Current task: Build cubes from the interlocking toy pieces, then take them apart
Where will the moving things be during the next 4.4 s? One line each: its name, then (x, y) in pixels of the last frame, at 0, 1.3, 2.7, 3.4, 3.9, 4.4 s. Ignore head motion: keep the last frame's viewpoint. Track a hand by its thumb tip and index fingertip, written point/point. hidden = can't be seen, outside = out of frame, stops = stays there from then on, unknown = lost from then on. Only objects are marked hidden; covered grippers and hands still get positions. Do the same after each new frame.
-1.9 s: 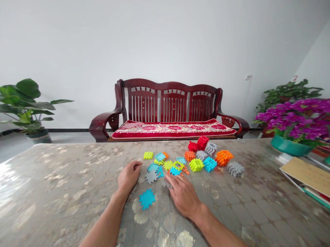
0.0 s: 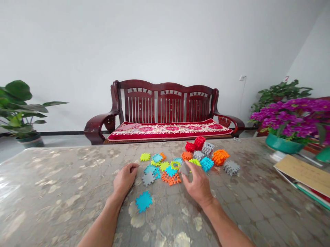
gray square toy piece: (184, 169) (230, 163) (230, 165) hidden hidden hidden
gray square toy piece: (148, 179) (148, 179) (151, 177) (224, 158) (233, 164) (233, 164)
right hand: (185, 176)/(186, 161) (228, 163)/(230, 156) (154, 182)/(155, 165) (223, 161)/(239, 152) (234, 164)/(248, 155) (189, 178)/(184, 173)

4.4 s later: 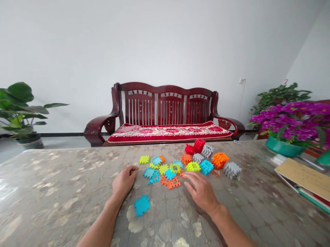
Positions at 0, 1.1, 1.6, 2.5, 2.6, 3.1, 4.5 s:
blue square toy piece: (142, 205) (144, 206) (143, 185) stops
lime green hollow square toy piece: (175, 168) (175, 167) (174, 172) (175, 180) (174, 181) (174, 181) (192, 165)
left hand: (135, 171)/(137, 170) (143, 213)/(148, 174) (145, 179)/(145, 168) (138, 172)/(141, 170) stops
right hand: (188, 182)/(183, 176) (177, 182)/(174, 171) (178, 181)/(172, 172) (180, 174)/(176, 171) (178, 177)/(176, 172) (178, 185)/(176, 171) (192, 172)/(197, 158)

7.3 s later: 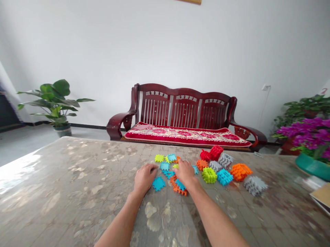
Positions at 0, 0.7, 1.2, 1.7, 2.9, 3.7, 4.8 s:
lime green square toy piece: (176, 167) (180, 164) (212, 166) (209, 172) stops
lime green square toy piece: (159, 158) (159, 158) (159, 158) (159, 158) (159, 158) (159, 158) (169, 164)
light blue square toy piece: (172, 157) (172, 157) (172, 157) (172, 157) (172, 157) (183, 163) (182, 167)
left hand: (154, 170)/(158, 169) (154, 170)/(157, 169) (154, 170)/(157, 169) (154, 170)/(157, 169) (153, 166)/(158, 162) (179, 169)/(183, 169) (171, 170)/(173, 163)
right hand: (176, 169)/(179, 164) (181, 166)/(183, 158) (211, 166)/(212, 162) (210, 166)/(212, 162) (178, 181)/(176, 175) (185, 176)/(180, 176) (186, 179)/(179, 175)

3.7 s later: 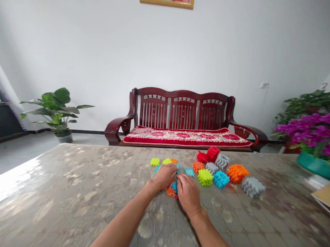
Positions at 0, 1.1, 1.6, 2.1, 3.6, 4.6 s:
lime green square toy piece: (155, 162) (165, 167) stops
lime green square toy piece: (167, 162) (167, 162) (167, 162) (167, 162) (199, 168) (205, 173)
light blue square toy piece: (176, 167) (165, 174) stops
left hand: (174, 172)/(178, 172) (167, 174)/(168, 166) (147, 179)/(148, 173) (149, 174)/(152, 174) stops
right hand: (179, 180)/(175, 180) (180, 182)/(173, 179) (171, 185)/(172, 174) (178, 180)/(172, 176) (200, 172)/(197, 163) (179, 172)/(177, 166)

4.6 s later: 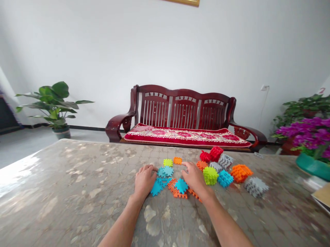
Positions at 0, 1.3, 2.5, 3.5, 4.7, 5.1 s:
lime green square toy piece: (168, 163) (206, 163) (210, 171) stops
blue square toy piece: (181, 185) (181, 185) (180, 186) (183, 185) (229, 173) (225, 175)
right hand: (184, 171)/(181, 164) (205, 165)/(210, 154) (180, 194)/(178, 180) (184, 191)/(183, 178) (229, 176)/(233, 168) (222, 178)/(231, 167)

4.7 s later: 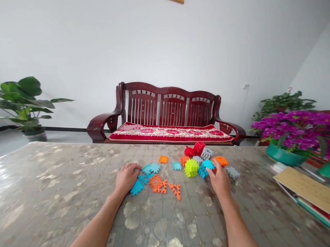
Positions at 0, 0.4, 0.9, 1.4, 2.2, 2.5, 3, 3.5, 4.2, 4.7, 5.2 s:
light blue square toy piece: (155, 167) (155, 167) (155, 167) (155, 167) (155, 167) (155, 167) (155, 167) (151, 170) (156, 165) (148, 172) (155, 168)
left hand: (136, 171)/(140, 169) (136, 170)/(140, 169) (136, 170)/(140, 169) (136, 171)/(140, 169) (137, 171)/(140, 168) (142, 175)/(144, 167) (141, 176)/(148, 169) (141, 176)/(148, 171) (142, 176)/(148, 170) (143, 173)/(147, 165) (143, 168)/(146, 165)
right hand: (208, 168)/(213, 160) (203, 170)/(211, 160) (202, 172)/(208, 161) (204, 169)/(207, 163) (204, 169)/(203, 161) (169, 181)/(163, 175) (157, 177)/(154, 172) (149, 174)/(149, 171) (152, 173)/(150, 173) (148, 169)/(150, 174) (153, 172)/(152, 167)

